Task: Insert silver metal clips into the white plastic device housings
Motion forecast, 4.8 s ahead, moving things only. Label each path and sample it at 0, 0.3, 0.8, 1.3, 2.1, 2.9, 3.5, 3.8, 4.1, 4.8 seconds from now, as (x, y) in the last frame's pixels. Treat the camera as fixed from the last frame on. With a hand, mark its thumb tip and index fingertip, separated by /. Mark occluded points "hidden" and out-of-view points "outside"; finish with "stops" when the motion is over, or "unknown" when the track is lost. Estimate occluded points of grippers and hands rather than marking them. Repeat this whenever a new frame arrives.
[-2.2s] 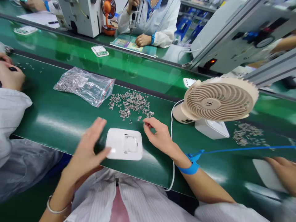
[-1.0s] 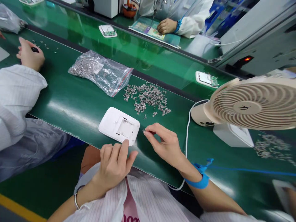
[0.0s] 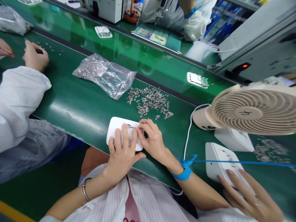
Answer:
white plastic housing: (125, 134) (125, 134) (125, 135) (125, 136) (70, 87) stops
white plastic housing: (223, 163) (223, 163) (223, 163) (223, 163) (218, 155) (190, 170) (150, 133) (135, 130) (145, 137) (140, 136)
small silver metal clip: hidden hidden hidden hidden hidden hidden (188, 142) (169, 143) (153, 138) (149, 138)
left hand: (146, 153)/(136, 129) (147, 150)/(134, 128) (146, 146)/(134, 127) (146, 148)/(132, 129) (111, 125)/(110, 108) (173, 136)/(170, 137) (145, 146)/(131, 132) (148, 154)/(143, 139) (154, 162)/(150, 146) (146, 143)/(144, 135)
right hand: (138, 130)/(133, 128) (142, 135)/(136, 128) (141, 137)/(133, 129) (140, 129)/(137, 122) (209, 155)/(220, 154) (178, 142)/(177, 133) (187, 139)/(192, 141) (170, 143)/(168, 140) (154, 141)/(152, 133) (151, 139)/(149, 142)

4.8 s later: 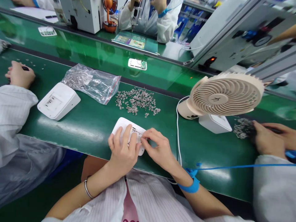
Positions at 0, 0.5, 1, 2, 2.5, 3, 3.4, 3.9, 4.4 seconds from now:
white plastic housing: (129, 136) (128, 135) (130, 134) (131, 132) (128, 136) (127, 136) (113, 124) (77, 111) (77, 111)
white plastic housing: (215, 123) (215, 123) (215, 123) (215, 123) (215, 123) (215, 123) (215, 123) (218, 122) (158, 145)
left hand: (138, 142)/(135, 135) (140, 143)/(138, 133) (141, 143)/(139, 131) (140, 143)/(140, 132) (147, 148)/(136, 131) (149, 150)/(136, 135) (113, 143)/(113, 132) (107, 134)/(99, 117) (146, 161)/(144, 142)
right hand: (143, 137)/(141, 141) (143, 132)/(141, 135) (147, 141)/(142, 132) (147, 139)/(142, 133) (143, 134)/(142, 124) (141, 133)/(139, 130) (178, 126)/(180, 122) (207, 124)/(223, 124) (174, 167)/(172, 147)

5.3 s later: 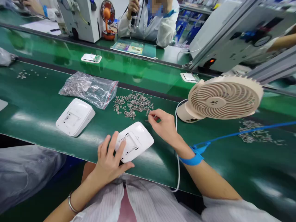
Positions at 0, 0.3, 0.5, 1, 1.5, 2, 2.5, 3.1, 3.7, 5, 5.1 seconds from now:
white plastic housing: (133, 142) (129, 133) (129, 129) (130, 129) (131, 130) (131, 131) (131, 131) (130, 132) (56, 105) stops
small silver metal clip: (148, 116) (144, 136) (143, 134) (138, 123) (139, 123) (142, 125) (140, 125) hidden hidden hidden hidden
left hand: (134, 161)/(124, 143) (148, 175)/(133, 154) (147, 164)/(140, 148) (143, 148)/(134, 127) (148, 151)/(138, 126) (148, 148)/(139, 126) (150, 145)/(139, 125) (149, 149)/(138, 128) (84, 131)/(67, 114) (142, 120)/(140, 111) (141, 121)/(140, 113)
right hand: (151, 116)/(148, 119) (148, 136)/(145, 140) (146, 137)/(143, 138) (140, 122)/(136, 124) (142, 123)/(139, 125) (148, 129)/(141, 125) (146, 131)/(139, 127) (143, 126)/(141, 125) (144, 126)/(146, 135) (150, 122)/(148, 116) (150, 122)/(148, 115)

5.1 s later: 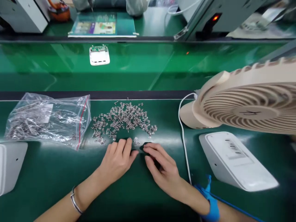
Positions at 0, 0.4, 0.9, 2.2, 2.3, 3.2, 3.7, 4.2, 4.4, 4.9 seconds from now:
small silver metal clip: hidden hidden hidden (141, 126) (141, 125) (143, 129) (142, 133) (149, 129) stops
left hand: (135, 152)/(132, 141) (130, 154)/(135, 148) (132, 144)/(129, 125) (140, 128)/(137, 126) (140, 128)/(137, 128) (141, 134)/(137, 138) (138, 129)/(131, 137) (143, 131)/(149, 131) (143, 129)/(145, 133) (142, 126)/(142, 132)
right hand: (148, 157)/(142, 150) (141, 150)/(136, 147) (141, 154)/(139, 155) (141, 127)/(135, 123) (141, 128)/(137, 123) (140, 130)/(140, 129) (141, 137)/(140, 130) (150, 129)/(151, 131) (152, 129)/(153, 131) (153, 131)/(155, 134)

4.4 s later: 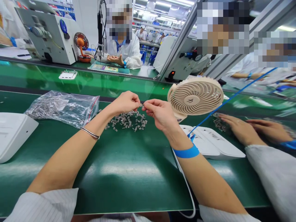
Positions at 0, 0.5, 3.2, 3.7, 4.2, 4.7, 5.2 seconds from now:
white plastic housing: (200, 141) (200, 141) (192, 140) (133, 160) (130, 157) (135, 158) (131, 150)
small silver metal clip: hidden hidden hidden hidden hidden (153, 118) (143, 124)
right hand: (144, 104)/(144, 105) (144, 105)/(145, 107) (180, 144)/(190, 138) (137, 188)/(134, 163) (136, 121)/(135, 124) (155, 116)/(153, 115) (145, 125)/(149, 123)

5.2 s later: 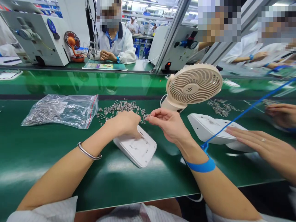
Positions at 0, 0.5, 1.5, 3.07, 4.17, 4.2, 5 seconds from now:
white plastic housing: (136, 145) (134, 139) (132, 137) (135, 137) (51, 144) (44, 142) (15, 147)
white plastic housing: (213, 129) (213, 129) (213, 129) (213, 129) (191, 133) (193, 134) (135, 151)
small silver metal clip: (145, 118) (144, 120) (141, 126) hidden hidden hidden hidden
left hand: (140, 138)/(136, 127) (135, 128)/(132, 128) (138, 125)/(138, 125) (138, 122)/(141, 123) (84, 146)/(85, 137) (79, 143)/(80, 134) (118, 114)/(119, 116)
right hand: (147, 118)/(151, 116) (145, 122)/(147, 123) (144, 127)/(142, 130) (146, 129)/(141, 123) (191, 138)/(192, 130) (194, 138)/(193, 130) (139, 112)/(134, 110)

